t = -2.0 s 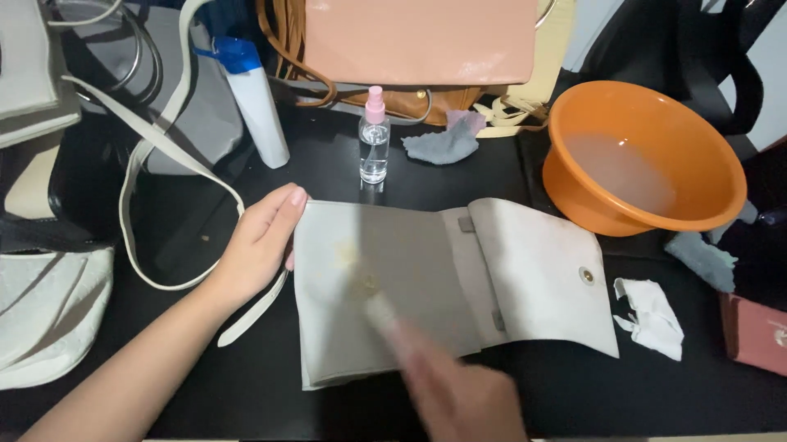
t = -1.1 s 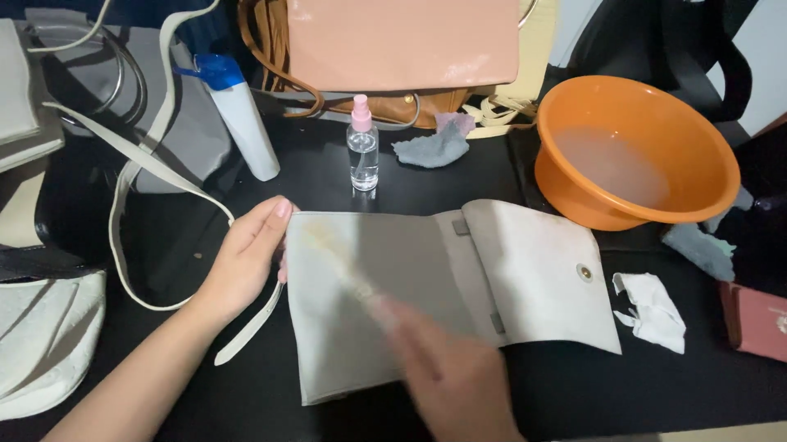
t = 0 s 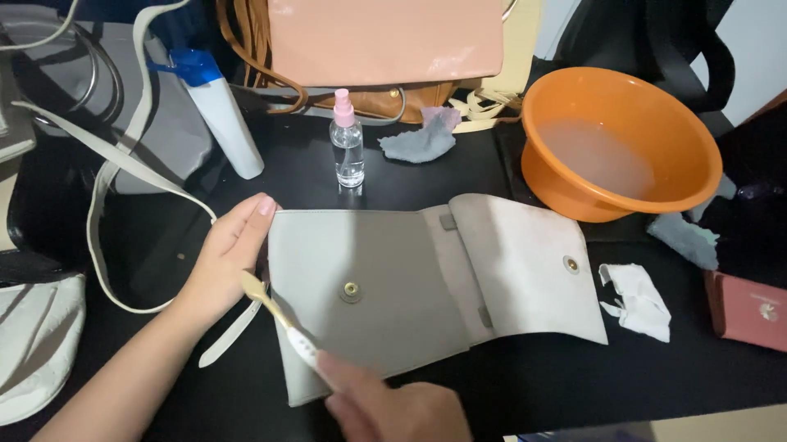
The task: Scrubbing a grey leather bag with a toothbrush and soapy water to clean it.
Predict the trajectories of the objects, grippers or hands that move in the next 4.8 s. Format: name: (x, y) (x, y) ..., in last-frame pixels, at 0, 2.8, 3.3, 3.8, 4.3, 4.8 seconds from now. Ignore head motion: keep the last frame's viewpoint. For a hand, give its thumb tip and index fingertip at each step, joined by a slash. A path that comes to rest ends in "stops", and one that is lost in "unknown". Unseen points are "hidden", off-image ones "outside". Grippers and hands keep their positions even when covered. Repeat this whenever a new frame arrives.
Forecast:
yellow and white toothbrush: (300, 343) hidden hidden (421, 385) (380, 354) (405, 327)
left hand: (272, 202)/(272, 243) (272, 206)/(288, 237) (274, 205)/(289, 235) (285, 207)/(276, 248) stops

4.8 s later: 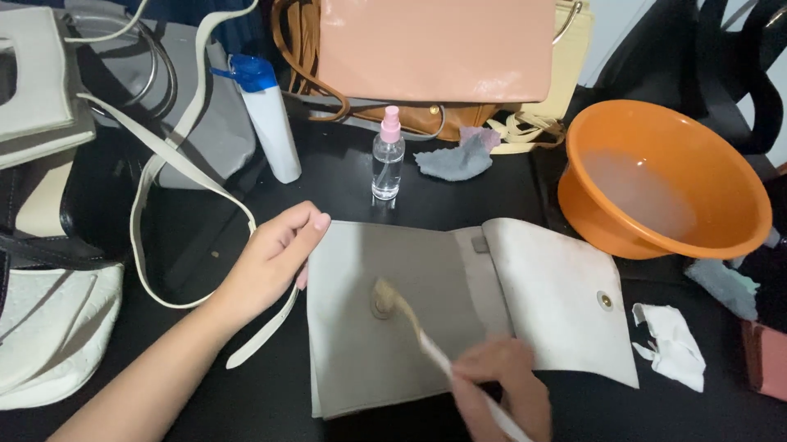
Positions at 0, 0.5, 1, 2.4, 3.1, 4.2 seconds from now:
yellow and white toothbrush: (433, 350) (438, 373) (419, 362) (411, 395) (439, 387) (408, 351)
right hand: (451, 374)/(459, 402) (456, 388)/(460, 403) (442, 384)/(436, 416) (430, 423)/(425, 438) (456, 410)/(448, 428) (420, 386)/(420, 398)

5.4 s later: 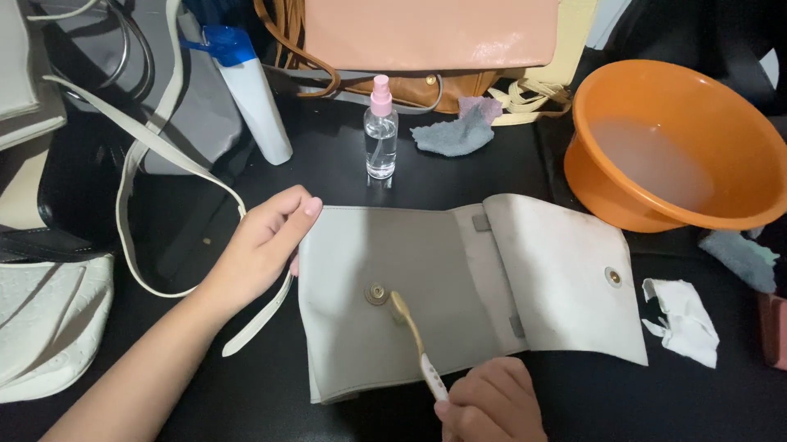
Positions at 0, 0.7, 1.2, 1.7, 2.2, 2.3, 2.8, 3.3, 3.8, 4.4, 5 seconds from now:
yellow and white toothbrush: (430, 371) (404, 342) (404, 364) (428, 366) (405, 341) (400, 345) (405, 361) (423, 376) (422, 353) (407, 349) (398, 355)
right hand: (442, 394)/(445, 418) (418, 375)/(416, 391) (423, 400)/(420, 411) (450, 383)/(440, 415) (414, 377)/(416, 393) (411, 380)/(412, 394) (414, 395)/(424, 410) (429, 401)/(436, 424) (441, 387)/(431, 401) (413, 381)/(413, 398) (409, 389)/(409, 402)

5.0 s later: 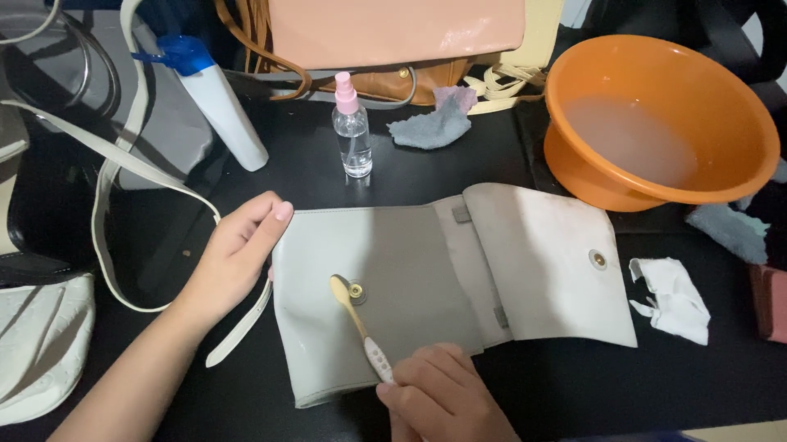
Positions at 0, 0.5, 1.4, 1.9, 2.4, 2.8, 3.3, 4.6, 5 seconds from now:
yellow and white toothbrush: (375, 355) (387, 355) (403, 348) (401, 348) (374, 370) (393, 356) (410, 344) (420, 341) (394, 350)
right hand: (387, 388)/(388, 401) (410, 388)/(400, 401) (417, 379)/(406, 382) (411, 392)/(414, 387) (401, 412)/(392, 407) (411, 386)/(407, 390) (424, 381)/(421, 378) (433, 379)/(427, 386) (408, 386)/(412, 395)

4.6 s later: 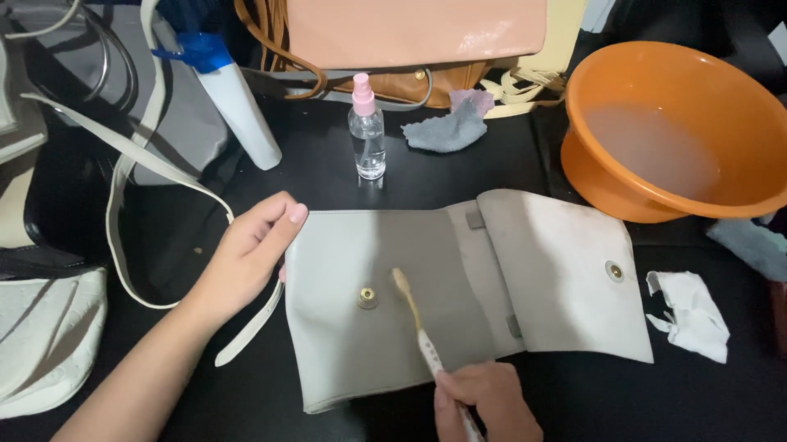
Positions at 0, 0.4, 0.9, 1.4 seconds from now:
yellow and white toothbrush: (428, 347) (403, 356) (427, 368) (386, 360)
right hand: (440, 387)/(434, 393) (416, 393)/(420, 403) (432, 394)/(466, 420) (401, 396)/(405, 409)

